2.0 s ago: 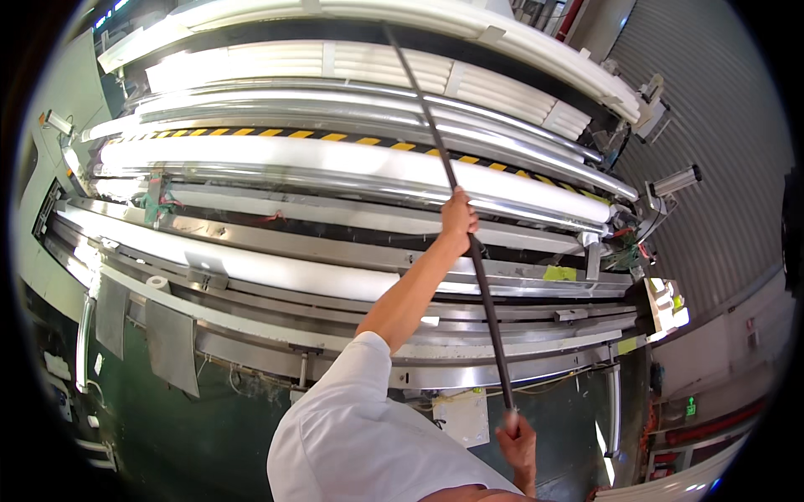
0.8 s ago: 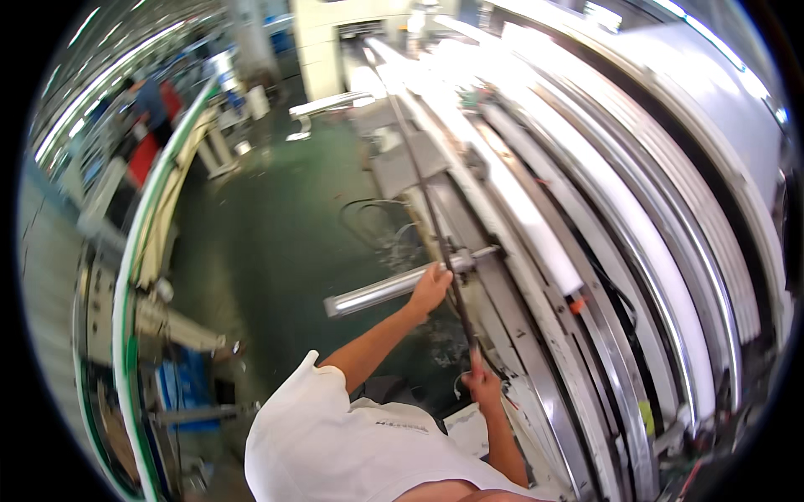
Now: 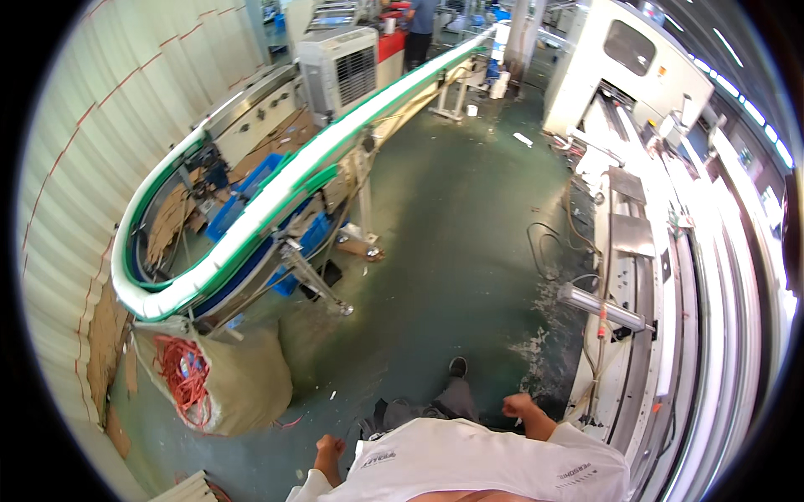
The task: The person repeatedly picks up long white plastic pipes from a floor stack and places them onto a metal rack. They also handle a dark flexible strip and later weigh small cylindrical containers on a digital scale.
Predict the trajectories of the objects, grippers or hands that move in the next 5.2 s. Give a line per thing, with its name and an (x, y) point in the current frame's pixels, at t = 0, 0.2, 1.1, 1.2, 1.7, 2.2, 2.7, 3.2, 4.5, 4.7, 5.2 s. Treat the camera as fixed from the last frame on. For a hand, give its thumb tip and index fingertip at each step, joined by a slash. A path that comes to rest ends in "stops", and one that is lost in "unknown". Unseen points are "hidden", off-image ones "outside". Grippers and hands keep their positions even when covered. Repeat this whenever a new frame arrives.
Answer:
left hand: (329, 434)/(332, 434) (322, 428)/(323, 428) outside/(348, 501) outside (212, 498)/(215, 496) (170, 461)/(172, 461) (99, 333)/(101, 334) (112, 307)/(112, 309) (190, 136)/(190, 138) (218, 97)/(219, 98) (224, 94)/(224, 95)
right hand: (506, 403)/(511, 405) (454, 397)/(453, 400) (282, 400)/(287, 398) (275, 423)/(291, 417) (189, 433)/(200, 436) (138, 393)/(141, 389) (132, 334)/(137, 332) (122, 234)/(126, 232) (217, 123)/(221, 126) (234, 111)/(237, 114) (263, 81)/(265, 83)

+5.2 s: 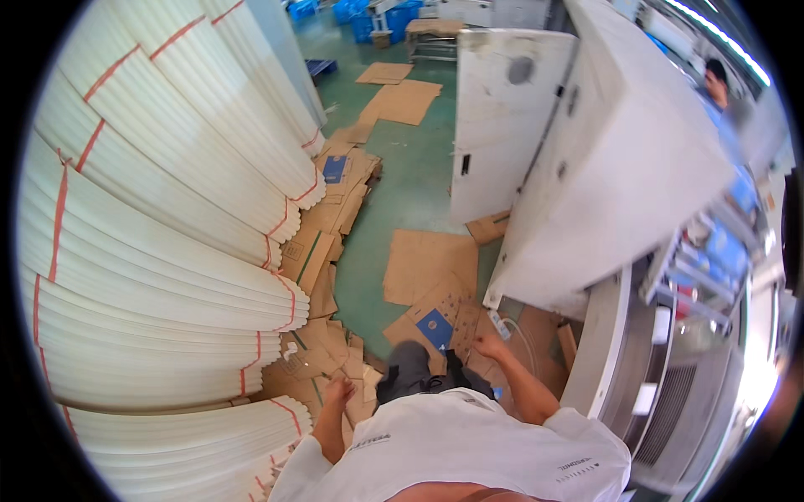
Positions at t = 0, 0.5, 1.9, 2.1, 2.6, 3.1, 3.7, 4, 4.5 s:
left hand: (343, 378)/(346, 381) (333, 271)/(336, 275) (318, 46)/(319, 47) (322, 64)/(323, 65) (305, 33)/(306, 33) (311, 35)/(312, 35) (330, 6)/(331, 6) (347, 5)/(346, 5) (357, 1)/(356, 1)
right hand: (469, 343)/(470, 342) (424, 199)/(426, 201) (394, 73)/(395, 75) (365, 41)/(365, 42) (359, 36)/(359, 38) (349, 21)/(348, 22) (361, 15)/(360, 15) (373, 14)/(373, 14) outside

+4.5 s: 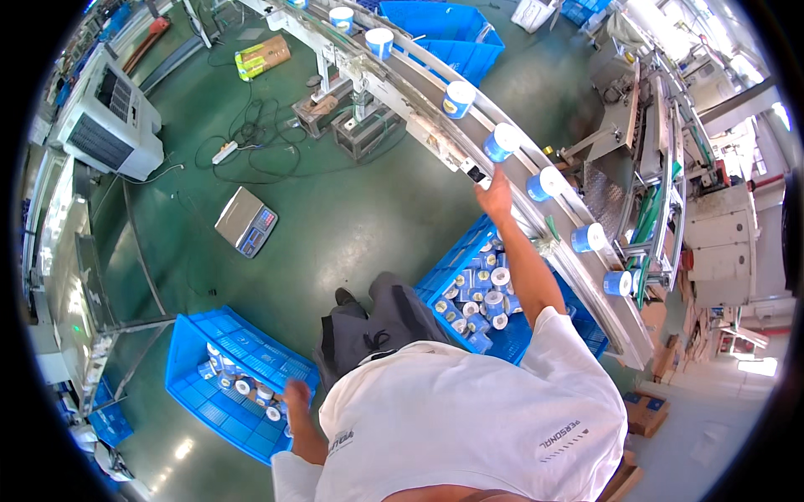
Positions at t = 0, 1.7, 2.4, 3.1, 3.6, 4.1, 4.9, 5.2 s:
blue-and-white wrapped paper roll: (501, 142) (237, 211) (240, 213) (240, 213) (243, 214) (262, 224) (281, 222) (248, 209)
left hand: (289, 376)/(293, 381) (319, 273)/(315, 276) (335, 267)/(335, 271) (332, 266)/(332, 271) (323, 268)/(322, 272) stops
right hand: (476, 185)/(496, 165) (254, 212)/(244, 196) (327, 215)/(319, 212) (312, 216)/(302, 207) (252, 207)/(232, 209) (268, 215)/(254, 217) (287, 216)/(274, 216) (255, 208)/(241, 202)

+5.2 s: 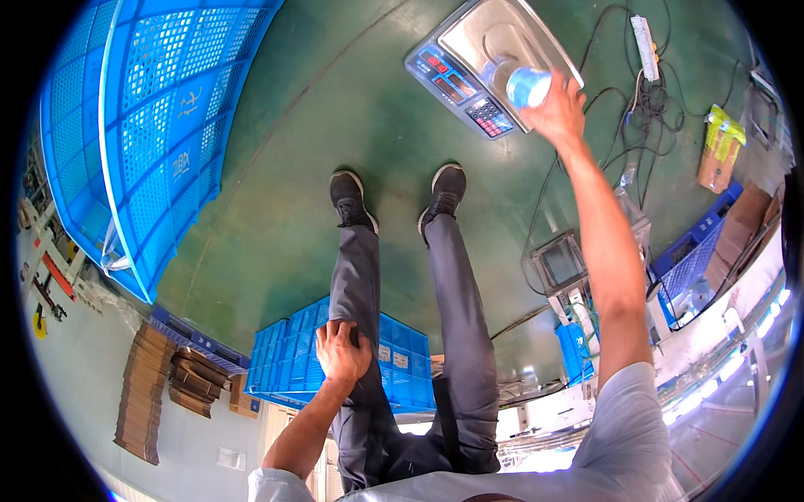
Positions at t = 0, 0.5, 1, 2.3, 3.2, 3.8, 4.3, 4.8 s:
blue-and-white wrapped paper roll: (531, 88) (536, 73) (536, 73) (534, 90) (491, 188) (540, 87) (541, 73) (534, 75)
right hand: (528, 112)/(554, 71) (497, 175)/(513, 140) (478, 267)/(489, 242) (525, 110)/(580, 87) (486, 214)/(530, 166) (532, 104)/(575, 73) (531, 87)/(578, 59) (518, 131)/(559, 108)

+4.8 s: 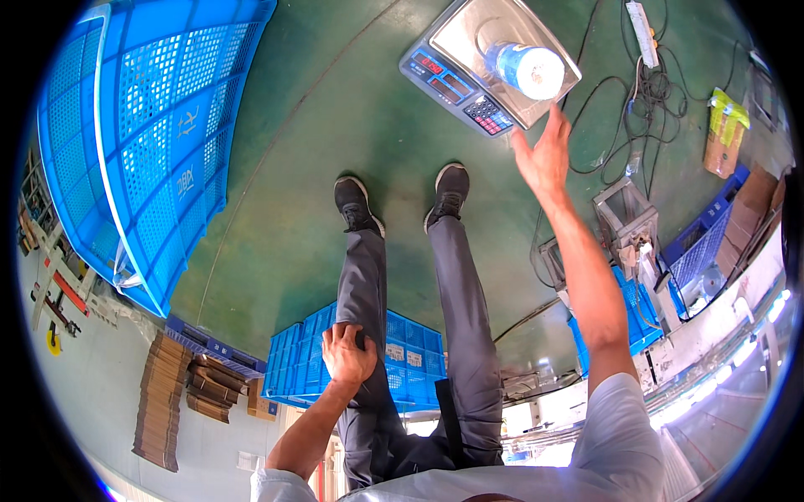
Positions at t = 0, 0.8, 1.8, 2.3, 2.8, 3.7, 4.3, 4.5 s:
blue-and-white wrapped paper roll: (531, 70) (531, 70) (461, 189) (439, 247) (502, 143) (536, 62) stops
right hand: (519, 130)/(559, 103) (509, 144)/(549, 122) (466, 217)/(499, 160) (441, 274)/(464, 218) (499, 167)/(542, 122) (467, 244)/(473, 224) (508, 140)/(552, 129) (521, 74)/(580, 70)

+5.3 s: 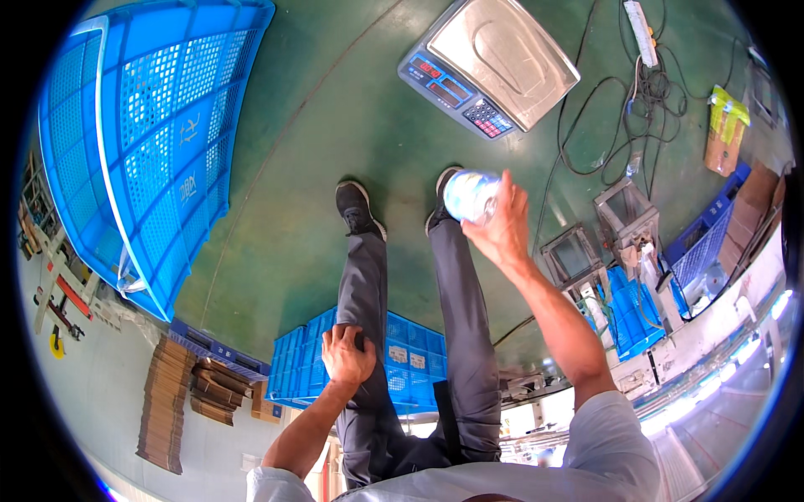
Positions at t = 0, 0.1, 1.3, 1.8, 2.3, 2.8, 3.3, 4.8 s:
blue-and-white wrapped paper roll: (471, 196) (467, 211) (529, 65) (528, 68) (528, 68) (523, 61) (485, 144) (527, 67)
right hand: (472, 218)/(511, 169) (466, 235)/(503, 188) (523, 82)/(567, 51) (495, 191)/(510, 164) (488, 194)/(504, 170) (509, 68)/(567, 49) (485, 168)/(519, 119) (518, 97)/(564, 65)

